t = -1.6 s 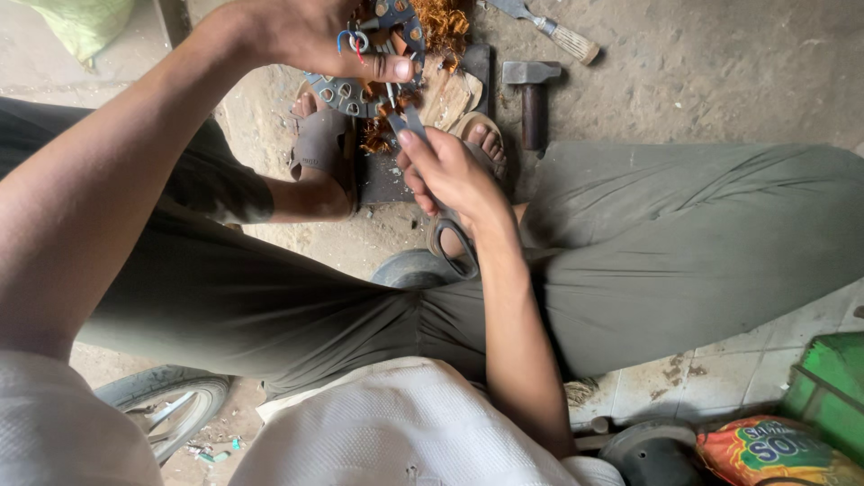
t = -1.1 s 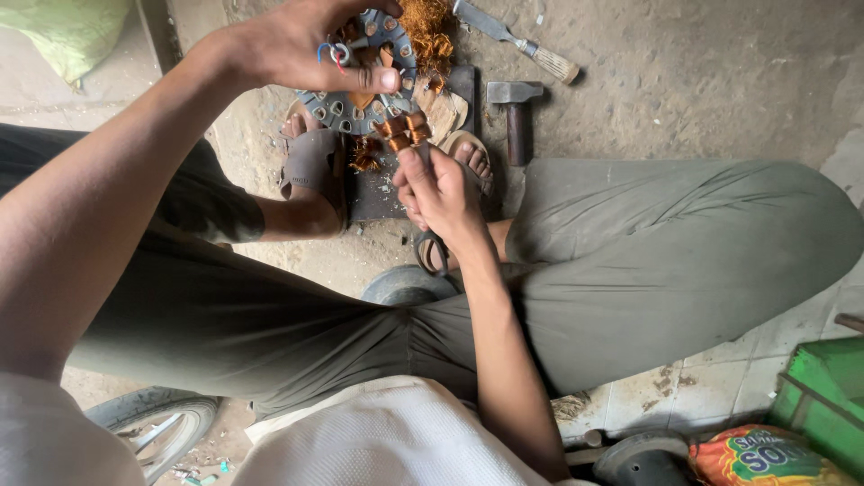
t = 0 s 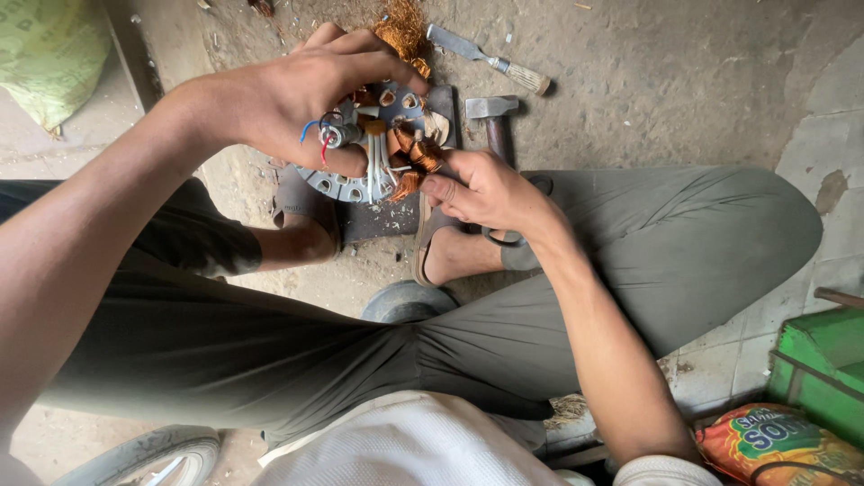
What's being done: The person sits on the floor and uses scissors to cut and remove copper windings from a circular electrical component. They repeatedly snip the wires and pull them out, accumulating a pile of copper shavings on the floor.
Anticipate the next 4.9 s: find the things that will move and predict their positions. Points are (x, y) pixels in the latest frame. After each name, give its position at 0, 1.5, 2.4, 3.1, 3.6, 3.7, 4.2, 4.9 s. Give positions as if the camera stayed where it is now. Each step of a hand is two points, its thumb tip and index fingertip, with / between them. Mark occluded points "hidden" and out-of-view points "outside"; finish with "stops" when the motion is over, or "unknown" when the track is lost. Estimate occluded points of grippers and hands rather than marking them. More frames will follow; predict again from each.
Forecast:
round slotted metal motor stator with shaft: (359, 143) (333, 79) (350, 105) (365, 73) (369, 82) (363, 77) (339, 63) (402, 77)
black-handled scissors: (475, 200) (409, 239) (406, 215) (416, 213) (420, 190) (426, 192) (433, 149) (524, 120)
bunch of cut copper coils: (416, 153) (367, 159) (393, 132) (394, 135) (413, 108) (420, 107) (374, 173) (374, 173)
left hand: (348, 171)/(418, 84) (350, 61)/(283, 22) (355, 86)/(300, 94) (347, 58)/(330, 91) (360, 69)/(362, 99) (351, 64)/(346, 98) (326, 47)/(317, 82) (382, 61)/(353, 48)
right hand: (423, 181)/(434, 195) (377, 184)/(381, 215) (401, 162)/(390, 188) (391, 161)/(392, 174) (413, 138)/(406, 156) (410, 150)/(409, 160) (421, 145)/(418, 102) (478, 50)/(469, 75)

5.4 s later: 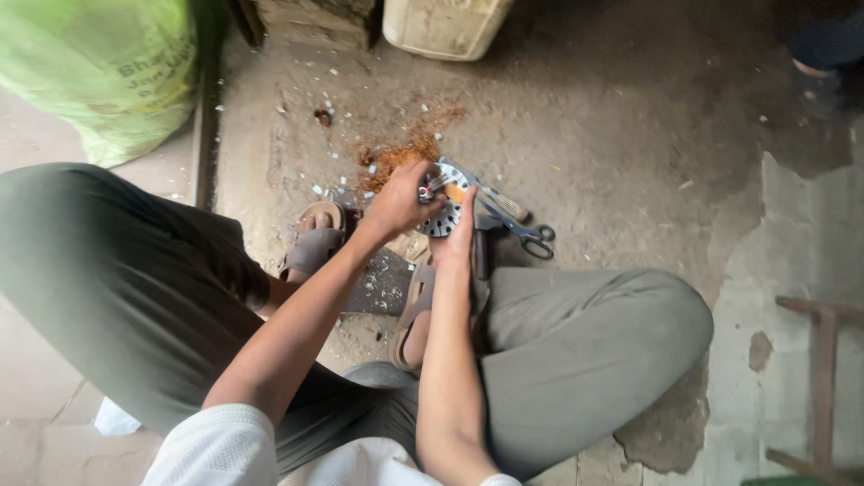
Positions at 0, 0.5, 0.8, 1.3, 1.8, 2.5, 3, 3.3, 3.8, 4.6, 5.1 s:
round slotted metal motor stator with shaft: (443, 200) (466, 240) (464, 223) (417, 233) (426, 200) (407, 208) (432, 204) (436, 203) (439, 214) (475, 205) (491, 211)
small scrap of orange tape: hidden hidden hidden hidden (199, 149) (207, 100) stops
left hand: (438, 202)/(431, 177) (473, 191)/(462, 165) (463, 228)/(451, 202) (435, 183)/(425, 183) (324, 164)/(316, 156) (395, 189)/(392, 158) (421, 230)/(440, 175) (429, 196)/(428, 166) (419, 193)/(406, 144) (452, 245)/(439, 217) (438, 244)/(445, 240)
right hand: (473, 193)/(446, 180) (481, 233)/(454, 225) (439, 251)/(418, 245) (441, 207)/(426, 204) (484, 198)/(447, 172) (474, 202)/(421, 164) (501, 206)/(445, 166) (506, 203)/(454, 157) (519, 234)/(464, 168) (545, 235)/(502, 181) (554, 247)/(519, 193)

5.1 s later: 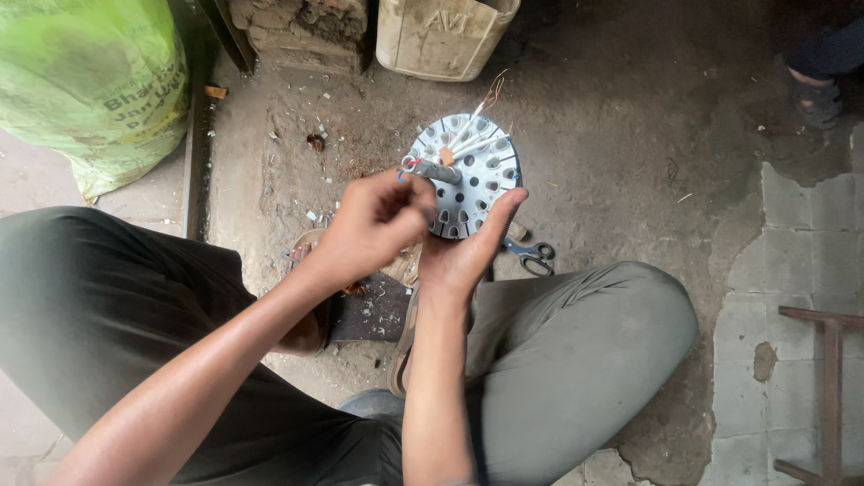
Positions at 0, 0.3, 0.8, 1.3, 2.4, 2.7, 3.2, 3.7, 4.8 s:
round slotted metal motor stator with shaft: (464, 175) (475, 172) (473, 178) (479, 180) (461, 191) (458, 194) (451, 202) (463, 205) (462, 206)
left hand: (415, 203)/(422, 201) (416, 205)/(415, 164) (440, 205)/(435, 201) (368, 150)/(368, 118) (353, 133)/(357, 123) (359, 133)/(361, 118) (412, 184)/(433, 162) (371, 112)/(372, 104) (372, 121)/(373, 111)
right hand: (524, 201)/(491, 160) (534, 212)/(511, 155) (509, 218)/(518, 168) (568, 216)/(519, 162) (544, 218)/(497, 170) (536, 213)/(491, 173) (521, 216)/(483, 181) (533, 218)/(496, 184) (537, 223)/(500, 186)

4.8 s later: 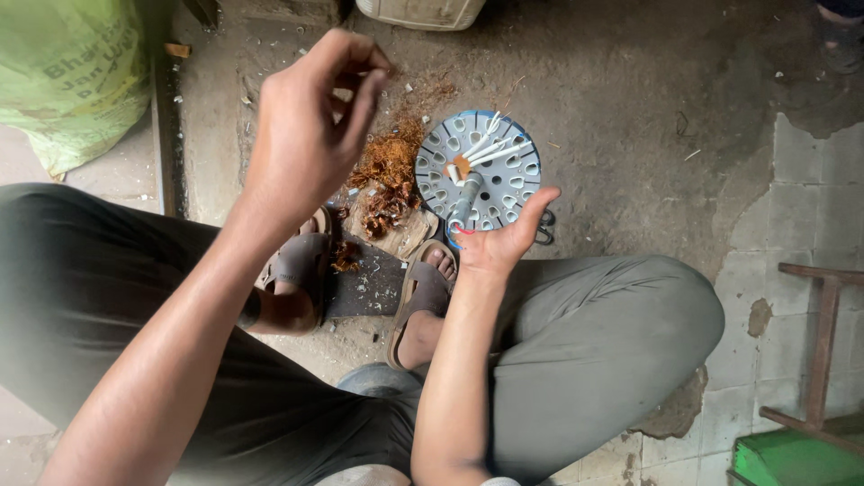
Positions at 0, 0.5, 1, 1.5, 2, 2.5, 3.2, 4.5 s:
round slotted metal motor stator with shaft: (477, 171) (501, 165) (480, 193) (485, 172) (467, 183) (471, 215) (461, 213) (439, 206)
left hand: (380, 80)/(381, 67) (494, 200)/(509, 167) (494, 117)/(503, 102) (462, 116)/(471, 68) (437, 125)/(466, 157) (454, 252)/(496, 197) (430, 224)/(465, 188) (443, 270)/(437, 196)
right hand: (559, 192)/(518, 148) (571, 182)/(523, 144) (566, 177)/(506, 138) (564, 178)/(514, 140) (538, 189)/(540, 149) (514, 196)/(497, 179) (482, 191)/(481, 185) (455, 189)/(460, 184)

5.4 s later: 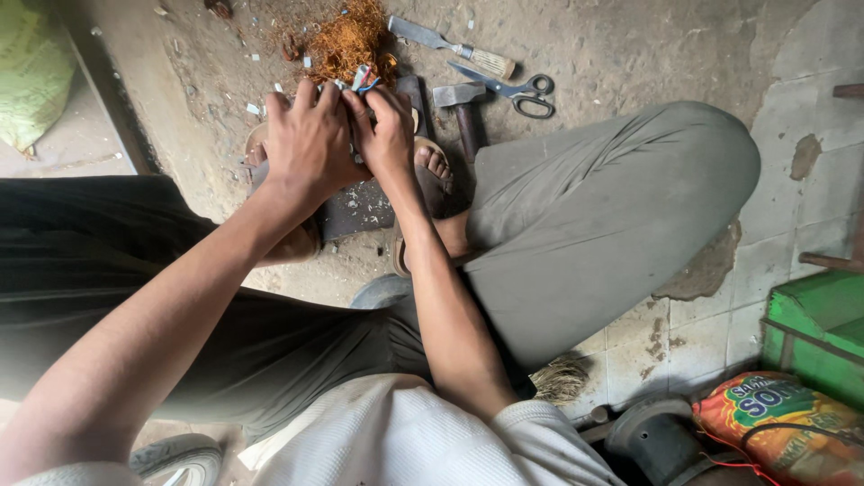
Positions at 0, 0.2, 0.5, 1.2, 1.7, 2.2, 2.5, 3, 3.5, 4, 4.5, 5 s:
round slotted metal motor stator with shaft: (346, 124) (352, 115) (339, 111) (343, 119) (365, 165) (353, 146) (378, 132) (409, 145) (439, 164) (410, 142) (345, 127) (332, 145)
left hand: (365, 173)/(332, 110) (378, 177)/(350, 106) (351, 170)/(323, 109) (371, 199)/(343, 131) (377, 227)/(354, 175) (381, 215)/(345, 160) (413, 281)/(403, 229) (407, 247)/(356, 153) (465, 294)/(368, 151) (422, 262)/(356, 155) (319, 157)/(342, 140) (310, 150)/(337, 139)
right hand: (350, 92)/(355, 92) (369, 87)/(370, 88) (346, 94)/(349, 89) (371, 97)/(368, 58) (379, 132)/(379, 120) (359, 120)/(345, 109) (421, 115)/(388, 58) (474, 124)/(441, 34) (470, 101)/(426, 52) (481, 106)/(444, 17) (338, 150)/(390, 50) (338, 185)/(310, 123)

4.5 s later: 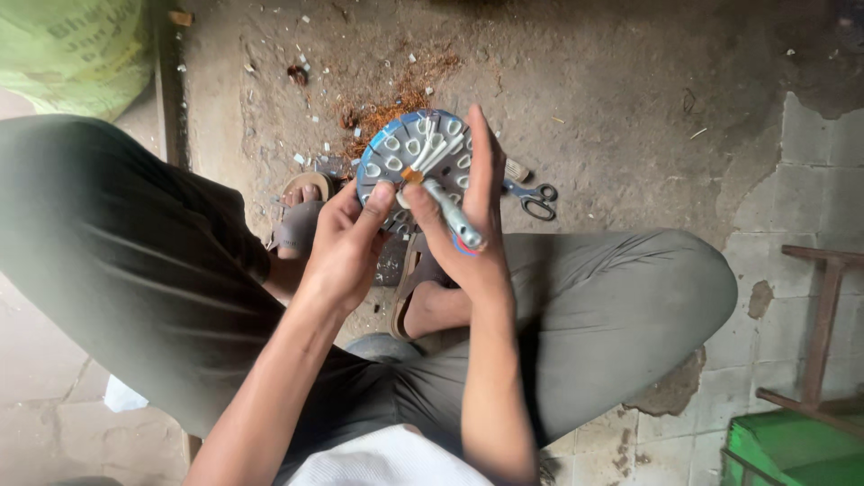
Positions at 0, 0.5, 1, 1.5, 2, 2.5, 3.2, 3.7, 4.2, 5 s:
round slotted metal motor stator with shaft: (416, 171) (391, 185) (396, 193) (382, 181) (382, 187) (415, 194) (415, 205) (416, 205) (408, 212) (405, 207)
left hand: (383, 192)/(401, 183) (369, 185)/(390, 182) (392, 202)/(387, 177) (378, 187)/(371, 167) (376, 183)/(380, 193) (386, 167)/(406, 182) (424, 237)/(422, 178) (416, 227)/(404, 213) (407, 254)/(390, 237) (401, 247)/(404, 217)
right hand: (412, 189)/(475, 121) (386, 220)/(388, 162) (431, 225)/(412, 192) (419, 226)/(415, 216) (388, 227)/(375, 215) (462, 185)/(453, 161) (457, 187)/(435, 181) (457, 177)/(439, 175) (438, 180)/(424, 183) (436, 185)/(414, 187)

